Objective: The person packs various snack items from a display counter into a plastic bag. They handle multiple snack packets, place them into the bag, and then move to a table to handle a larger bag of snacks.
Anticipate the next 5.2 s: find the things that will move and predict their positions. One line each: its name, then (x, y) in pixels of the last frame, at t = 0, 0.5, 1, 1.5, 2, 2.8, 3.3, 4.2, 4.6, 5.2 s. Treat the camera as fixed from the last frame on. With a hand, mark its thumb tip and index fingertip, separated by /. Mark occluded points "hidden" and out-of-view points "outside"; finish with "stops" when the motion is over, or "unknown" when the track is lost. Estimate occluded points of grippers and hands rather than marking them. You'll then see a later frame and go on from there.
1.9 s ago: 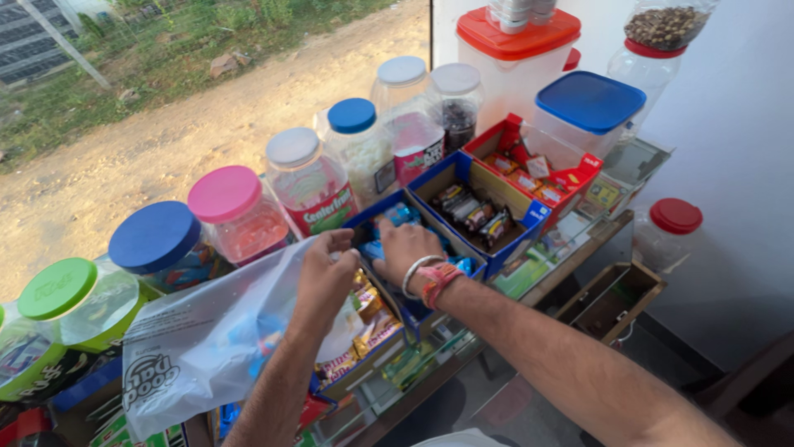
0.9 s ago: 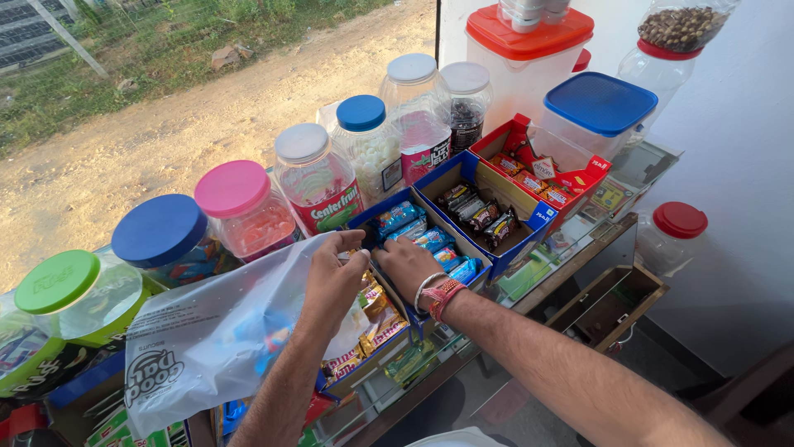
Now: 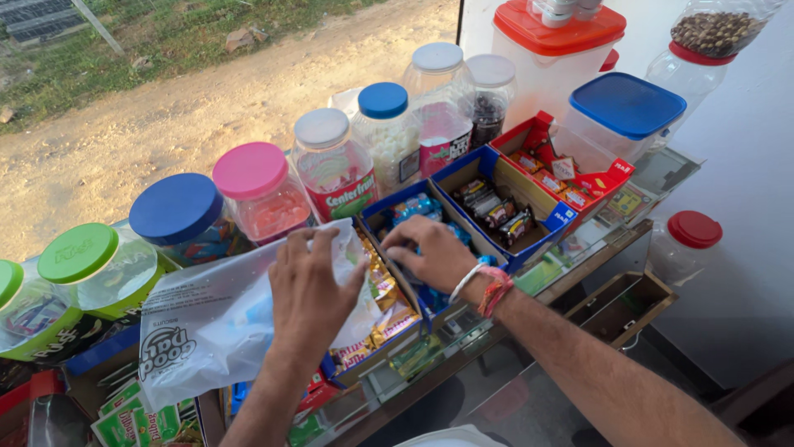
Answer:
small blue biscuit packet: hidden hidden hidden hidden hidden (363, 300) (441, 234) (440, 246) stops
left hand: (363, 265)/(333, 229) (320, 275)/(296, 237) (299, 282)/(284, 264) (294, 280)/(292, 276) (292, 280)/(290, 278) (287, 281)/(285, 279) (338, 271)/(331, 260) (385, 240)/(394, 232) (382, 256)/(382, 250) (384, 253)/(383, 244)
right hand: (392, 251)/(390, 244) (374, 270)/(356, 262) (331, 289)/(333, 276) (345, 320)/(326, 300) (325, 343)/(305, 320) (365, 305)/(357, 279) (446, 246)/(444, 218) (423, 286)/(409, 267) (428, 280)/(424, 276) (429, 279)/(429, 266)

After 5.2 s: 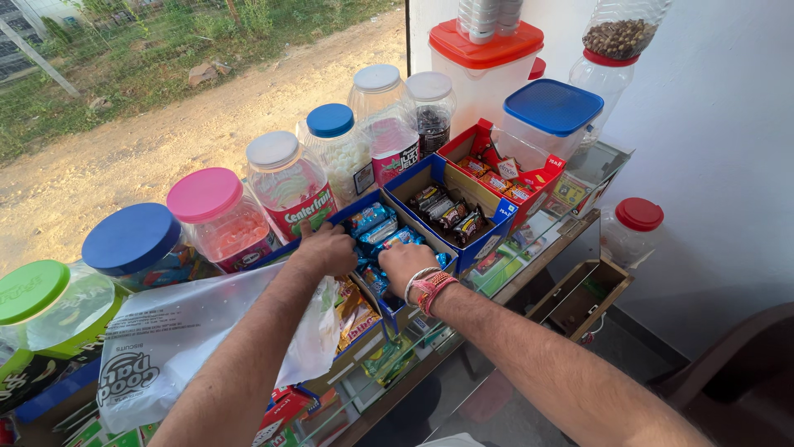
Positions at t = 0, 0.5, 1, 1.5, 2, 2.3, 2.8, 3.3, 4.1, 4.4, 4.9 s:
translucent white Good Day plastic bag: (211, 344) (211, 344) (230, 344) (222, 346) (222, 358) (197, 358) (204, 360) (196, 362) (196, 360) (197, 360) (203, 356)
small blue biscuit packet: hidden hidden hidden hidden hidden (318, 309) (392, 243) (377, 198) (379, 226) stops
left hand: (349, 259)/(348, 251) (336, 276)/(326, 237) (244, 321)/(229, 276) (286, 318)/(280, 294) (265, 316)/(268, 297) (254, 308)/(255, 295) (307, 310)/(296, 288) (310, 311)/(287, 289) (321, 305)/(305, 289) (320, 305)/(304, 288) (267, 317)/(251, 302)
right hand: (394, 279)/(393, 267) (386, 268)/(392, 258) (304, 317)/(296, 306) (279, 377)/(256, 357) (268, 372)/(250, 348) (342, 328)/(320, 284) (392, 226)/(408, 219) (379, 174)/(399, 182) (379, 204)/(410, 200) (386, 219)/(392, 206) (344, 256)/(348, 241)

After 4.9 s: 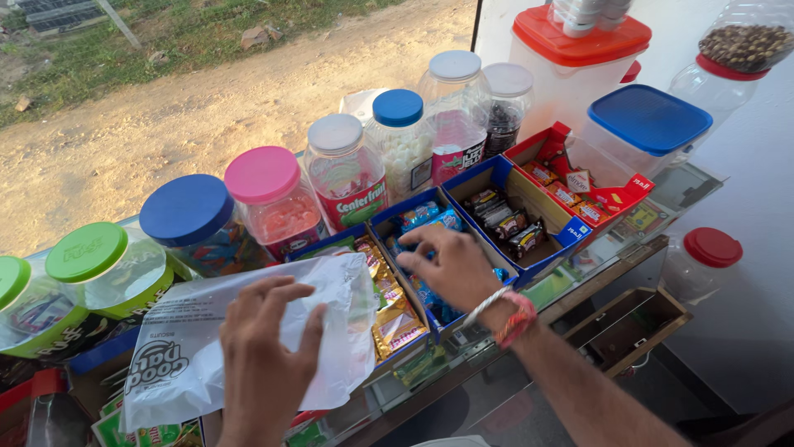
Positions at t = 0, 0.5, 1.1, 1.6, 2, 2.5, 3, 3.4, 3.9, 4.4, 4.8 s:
translucent white Good Day plastic bag: (248, 338) (263, 338) (328, 271) (370, 234) (429, 254) (543, 293) (594, 313) (591, 382) (541, 420) (700, 434) outside
left hand: (319, 312)/(305, 294) (146, 356)/(137, 348) (209, 322)/(220, 304) (256, 304)/(238, 299) (309, 315)/(303, 278) (412, 345)/(414, 329) (451, 318)/(445, 314) (425, 311)/(430, 317) (393, 356)/(405, 356) (502, 389)/(517, 376) (546, 424)/(553, 412)
right hand: (399, 259)/(404, 243) (327, 318)/(336, 320) (428, 206)/(420, 212) (507, 198)/(500, 177) (547, 220)/(540, 200) (661, 235)/(669, 222) (759, 263)/(763, 250) (772, 343)/(773, 315) outside outside outside

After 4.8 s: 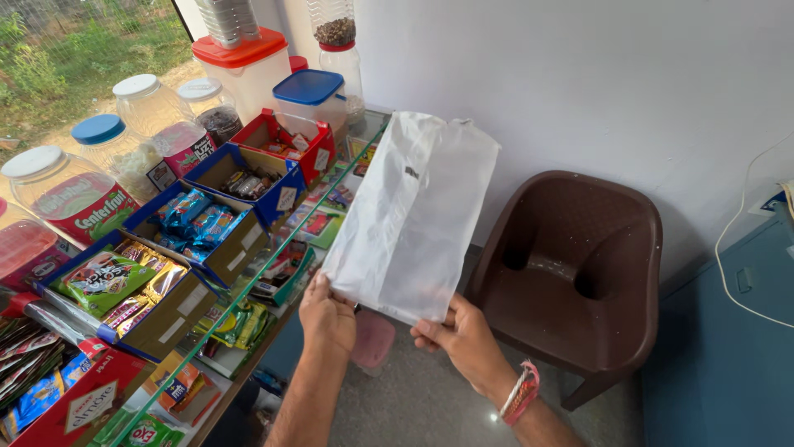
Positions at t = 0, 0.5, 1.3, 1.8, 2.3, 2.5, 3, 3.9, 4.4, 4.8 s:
translucent white Good Day plastic bag: (412, 217) (438, 275) (412, 291) (398, 291) (418, 270) (402, 264) (397, 269) (711, 423) outside outside
left hand: (319, 272)/(324, 265) (355, 325)/(366, 312) (351, 273)/(359, 259) (344, 265)/(341, 258) (362, 254)/(362, 244) (356, 258)/(367, 260) (343, 250)/(347, 266) (655, 369)/(643, 376) outside outside
right hand: (420, 321)/(418, 302) (479, 283)/(474, 264) (469, 277)/(466, 260) (464, 278)/(460, 269) (502, 243)/(500, 248) (463, 250)/(483, 245) (466, 269)/(475, 253) outside outside outside

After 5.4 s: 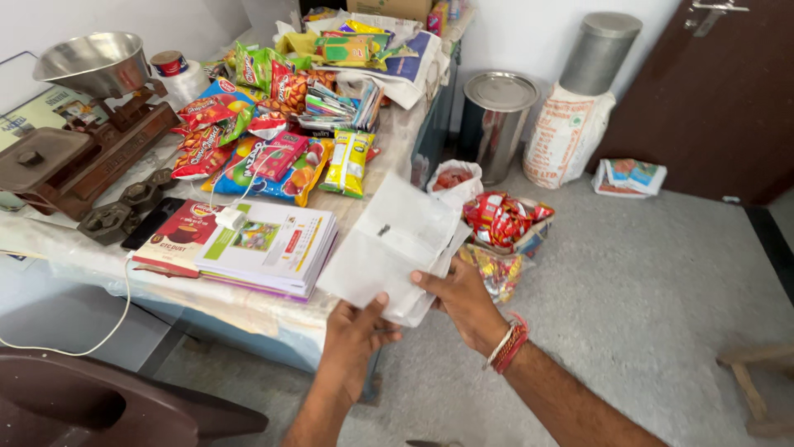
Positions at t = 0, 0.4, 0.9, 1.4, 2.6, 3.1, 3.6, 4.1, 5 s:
translucent white Good Day plastic bag: (395, 248) (398, 237) (379, 179) (370, 70) hidden hidden hidden hidden (361, 30)
brass-handled scissors: (428, 443) (428, 443) (428, 443) (428, 443) (428, 443) (428, 443) (448, 431) (432, 446) (411, 219)
left hand: (379, 295)/(382, 293) (403, 276)/(381, 267) (377, 213)/(375, 220) (409, 116)/(391, 119) (439, 423)/(430, 426) (470, 438)/(461, 445) (471, 442)/(472, 446) outside (445, 246)/(437, 244)
right hand: (416, 274)/(416, 259) (429, 253)/(428, 251) (409, 185)/(410, 188) (390, 62)/(400, 68) (431, 391)/(425, 390) (455, 423)/(452, 414) (455, 439)/(458, 429) outside (450, 213)/(431, 215)

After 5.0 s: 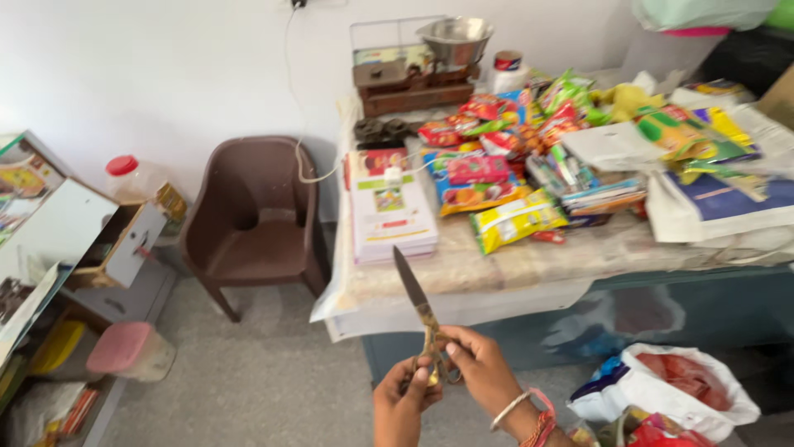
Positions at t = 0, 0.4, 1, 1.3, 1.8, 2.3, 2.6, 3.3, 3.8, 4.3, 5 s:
brass-handled scissors: (426, 318) (483, 275) (453, 246) (438, 253) (430, 243) (446, 242) stops
clear bag of yellow and red snack packets: outside outside outside outside outside outside outside outside outside outside (581, 438)
left hand: (424, 371)/(428, 363) (467, 304)/(472, 306) (447, 280)/(452, 282) (432, 284)/(438, 283) (417, 271)/(418, 263) (476, 304)/(474, 287) (563, 390)/(567, 374) outside outside outside/(539, 432) outside
right hand: (448, 350)/(436, 333) (492, 305)/(479, 286) (469, 276)/(460, 261) (447, 272)/(445, 263) (418, 273)/(424, 262) (477, 319)/(478, 305) (574, 403)/(576, 388) outside outside outside (737, 446)/(728, 438)

